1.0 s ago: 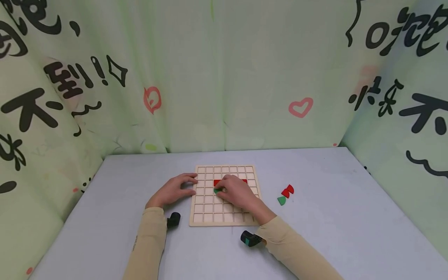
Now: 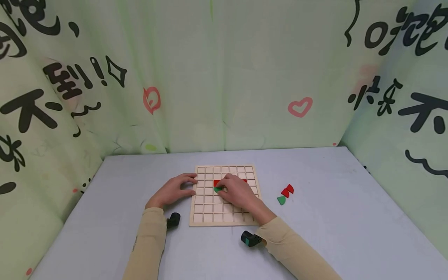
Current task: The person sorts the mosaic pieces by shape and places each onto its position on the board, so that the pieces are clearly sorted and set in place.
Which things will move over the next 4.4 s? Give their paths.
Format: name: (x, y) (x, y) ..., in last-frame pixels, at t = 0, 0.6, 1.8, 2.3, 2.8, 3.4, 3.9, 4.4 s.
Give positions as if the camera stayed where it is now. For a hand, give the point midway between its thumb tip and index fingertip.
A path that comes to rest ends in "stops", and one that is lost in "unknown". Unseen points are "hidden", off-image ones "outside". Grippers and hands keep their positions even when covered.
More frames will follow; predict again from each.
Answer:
right hand: (223, 190) (224, 189) (245, 189) (262, 191) (277, 195) (285, 198) (284, 200) (281, 200)

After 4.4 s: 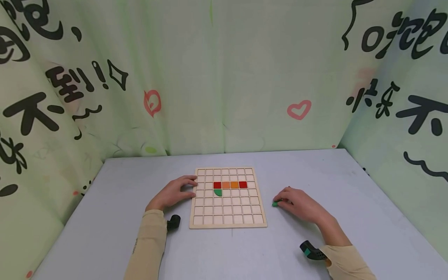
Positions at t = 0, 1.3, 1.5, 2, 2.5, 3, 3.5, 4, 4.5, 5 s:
green quarter-circle mosaic piece: (276, 205) (273, 203) (274, 204) (272, 201) (268, 198) (255, 199) (239, 194) (229, 196) (227, 193) (227, 192)
right hand: (281, 202) (276, 203) (278, 205) (277, 201) (274, 197) (262, 199) (245, 195) (235, 196) (233, 193) (232, 192)

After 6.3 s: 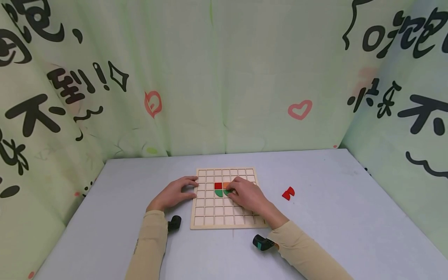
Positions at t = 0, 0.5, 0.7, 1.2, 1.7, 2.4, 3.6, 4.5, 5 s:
red quarter-circle mosaic piece: (286, 195) (286, 195) (286, 195) (286, 195) (286, 195) (286, 195) (283, 197) (276, 202) (274, 203)
right hand: (233, 192) (238, 190) (241, 191) (256, 194) (274, 196) (288, 194) (288, 197) (281, 200) (280, 202)

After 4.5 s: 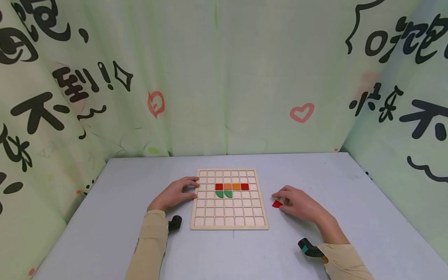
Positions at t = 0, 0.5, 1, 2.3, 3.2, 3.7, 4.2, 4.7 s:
red quarter-circle mosaic piece: (277, 204) (275, 204) (275, 204) (247, 196) (237, 194) stops
right hand: (281, 202) (280, 204) (280, 204) (252, 197) (242, 195) (242, 194) (243, 193) (246, 191)

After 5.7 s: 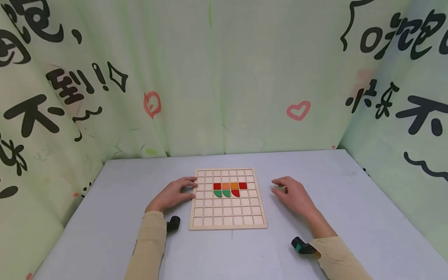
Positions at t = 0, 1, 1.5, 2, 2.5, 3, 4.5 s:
red quarter-circle mosaic piece: hidden (287, 191) (286, 193) (287, 189) (281, 195) (279, 193) (249, 191)
right hand: (278, 185) (290, 190) (289, 192) (288, 189) (286, 193) (285, 192) (254, 191)

